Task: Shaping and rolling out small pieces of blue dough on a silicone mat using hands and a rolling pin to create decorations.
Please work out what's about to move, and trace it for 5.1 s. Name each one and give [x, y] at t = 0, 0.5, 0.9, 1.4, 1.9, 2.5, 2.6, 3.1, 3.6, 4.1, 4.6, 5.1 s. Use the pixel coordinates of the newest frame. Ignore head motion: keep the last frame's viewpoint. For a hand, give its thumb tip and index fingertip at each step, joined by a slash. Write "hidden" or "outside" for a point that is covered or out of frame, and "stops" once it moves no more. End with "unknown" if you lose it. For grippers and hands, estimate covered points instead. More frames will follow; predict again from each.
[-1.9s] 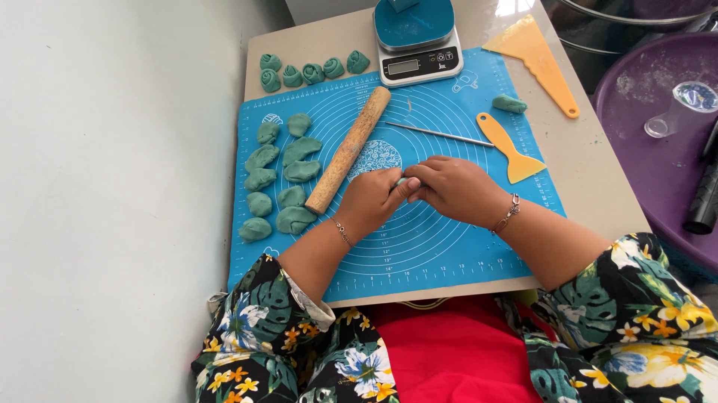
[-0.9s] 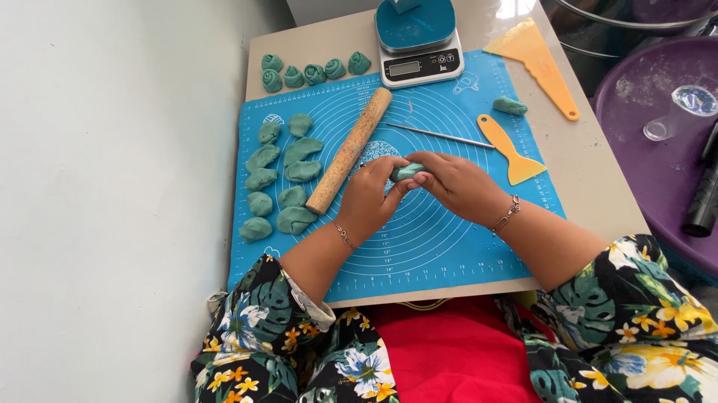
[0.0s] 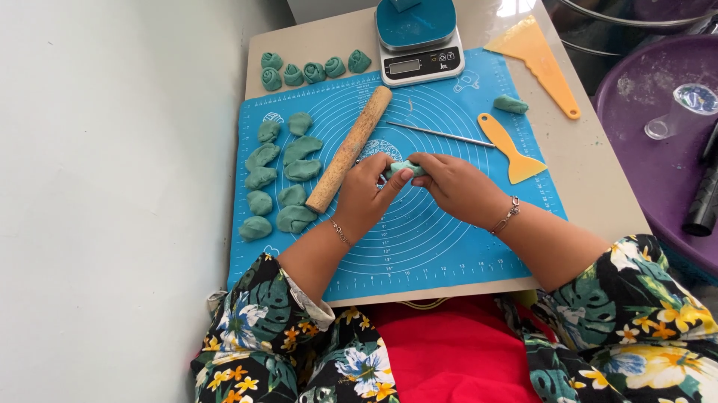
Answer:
piece of blue-green dough: [406, 169] [412, 165] [418, 180] [420, 178] [433, 171] [423, 158] [421, 159] [442, 145] [420, 157] [406, 179] [401, 184] [413, 184]
left hand: [407, 171]/[395, 175] [403, 166]/[401, 178] [426, 203]/[408, 198] [424, 201]/[406, 201] [425, 203]/[412, 193] [428, 203]/[415, 189] [427, 201]/[414, 190] [427, 193]/[415, 190] [389, 157]/[408, 156] [400, 175]/[427, 177] [418, 190]/[413, 200] [418, 194]/[408, 195]
right hand: [418, 179]/[409, 162] [421, 168]/[414, 158] [417, 170]/[409, 163] [404, 199]/[402, 170] [422, 178]/[421, 168] [416, 167]/[412, 154] [417, 173]/[409, 137] [451, 146]/[435, 130] [419, 170]/[410, 125] [418, 188]/[392, 160] [418, 193]/[388, 162] [409, 208]/[406, 159]

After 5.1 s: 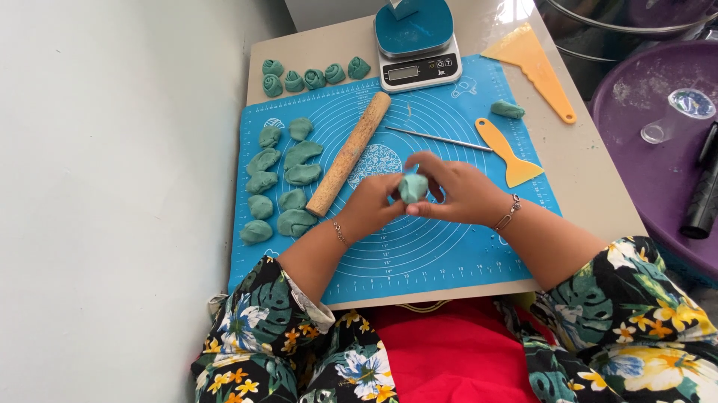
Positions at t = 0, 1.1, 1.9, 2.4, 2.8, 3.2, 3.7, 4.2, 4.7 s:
piece of blue-green dough: [413, 188] [425, 201] [420, 197] [410, 171] [406, 174] [394, 166] [381, 174] [384, 177] [397, 179]
left hand: [418, 198]/[408, 199] [420, 211]/[398, 221] [434, 228]/[432, 168] [418, 186]/[413, 151] [407, 180]/[404, 168] [384, 166]/[393, 147] [415, 177]/[391, 172] [403, 165]/[399, 184] [414, 177]/[413, 183]
right hand: [408, 211]/[405, 164] [410, 211]/[427, 212] [432, 165]/[431, 211] [441, 151]/[431, 204] [433, 151]/[433, 203] [428, 153]/[431, 202] [420, 156]/[434, 204] [414, 162]/[433, 206] [415, 162]/[430, 205]

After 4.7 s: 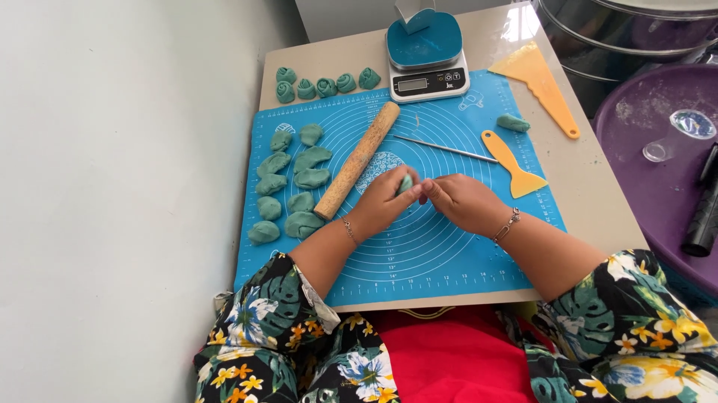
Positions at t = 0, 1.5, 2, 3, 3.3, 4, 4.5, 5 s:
piece of blue-green dough: [405, 185] [397, 192] [398, 188] [420, 207] [421, 201] [437, 193] [423, 184] [415, 180]
left hand: [422, 184]/[421, 189] [397, 170]/[407, 202] [410, 183]/[413, 155] [425, 218]/[450, 188] [431, 211]/[443, 173] [442, 222]/[441, 174] [431, 200]/[425, 166] [424, 188]/[404, 195]
right hand: [423, 169]/[436, 212] [426, 166]/[425, 194] [421, 190]/[403, 196] [410, 221]/[400, 209] [412, 217]/[424, 212] [425, 197]/[445, 213] [441, 174]/[431, 209] [422, 177]/[427, 192]

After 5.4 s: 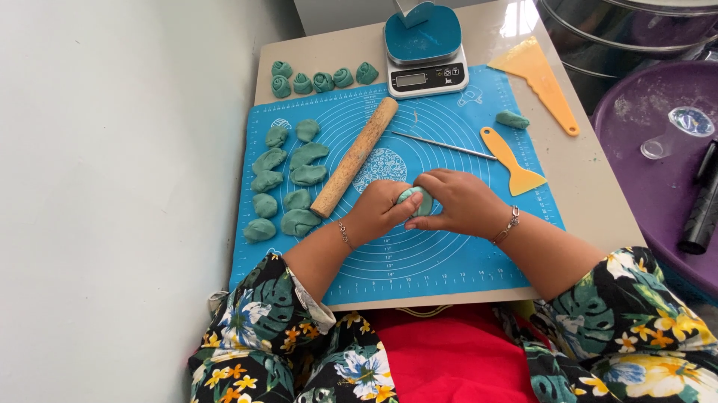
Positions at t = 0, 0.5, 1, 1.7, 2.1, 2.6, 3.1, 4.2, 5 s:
piece of blue-green dough: [416, 201] [419, 189] [409, 180] [412, 192] [414, 187] [412, 188] [415, 189] [421, 187] [416, 194]
left hand: [422, 193]/[402, 214] [402, 175]/[407, 207] [389, 169]/[390, 166] [416, 206]/[412, 169] [415, 204]/[410, 170] [410, 205]/[406, 180] [407, 198]/[402, 188] [406, 187]/[404, 183] [415, 186]/[398, 199]
right hand: [407, 225]/[414, 191] [412, 202]/[423, 191] [423, 177]/[415, 168] [422, 196]/[413, 182] [416, 205]/[411, 172] [413, 207]/[409, 174] [414, 201]/[411, 182] [421, 195]/[428, 178] [424, 204]/[425, 183]

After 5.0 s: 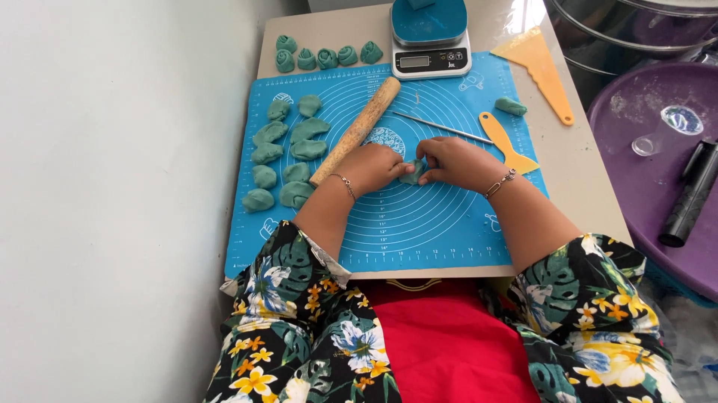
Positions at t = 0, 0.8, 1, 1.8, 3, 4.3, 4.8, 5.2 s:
left hand: [412, 164]/[395, 177] [408, 174]/[396, 176] [398, 174]/[387, 175] [411, 179]/[391, 179] [412, 178]/[395, 178] [389, 156]/[383, 167] [392, 159]/[389, 168] [406, 168]/[394, 174]
right hand: [420, 182]/[422, 163] [424, 183]/[422, 162] [427, 167]/[417, 153] [445, 158]/[416, 161] [445, 160]/[417, 163] [440, 154]/[412, 164] [436, 165]/[410, 172] [428, 155]/[420, 149]

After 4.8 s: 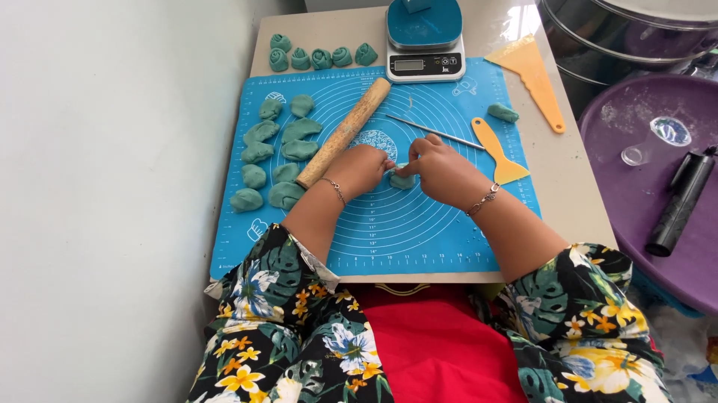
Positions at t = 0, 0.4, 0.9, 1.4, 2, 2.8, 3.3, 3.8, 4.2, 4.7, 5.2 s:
left hand: [384, 162]/[381, 171] [398, 172]/[386, 177] [405, 181]/[386, 183] [409, 184]/[388, 182] [397, 183]/[395, 164] [392, 185]/[398, 164] [393, 180]/[395, 168] [388, 176]/[390, 164] [391, 172]/[395, 155] [393, 177]/[394, 148] [383, 173]/[388, 150]
right hand: [428, 169]/[402, 176] [420, 159]/[412, 152] [411, 174]/[407, 164] [409, 177]/[414, 141] [416, 183]/[416, 167] [413, 187]/[414, 164] [411, 189]/[407, 166] [424, 171]/[408, 173] [440, 155]/[418, 158] [426, 162]/[405, 163] [409, 194]/[395, 171]

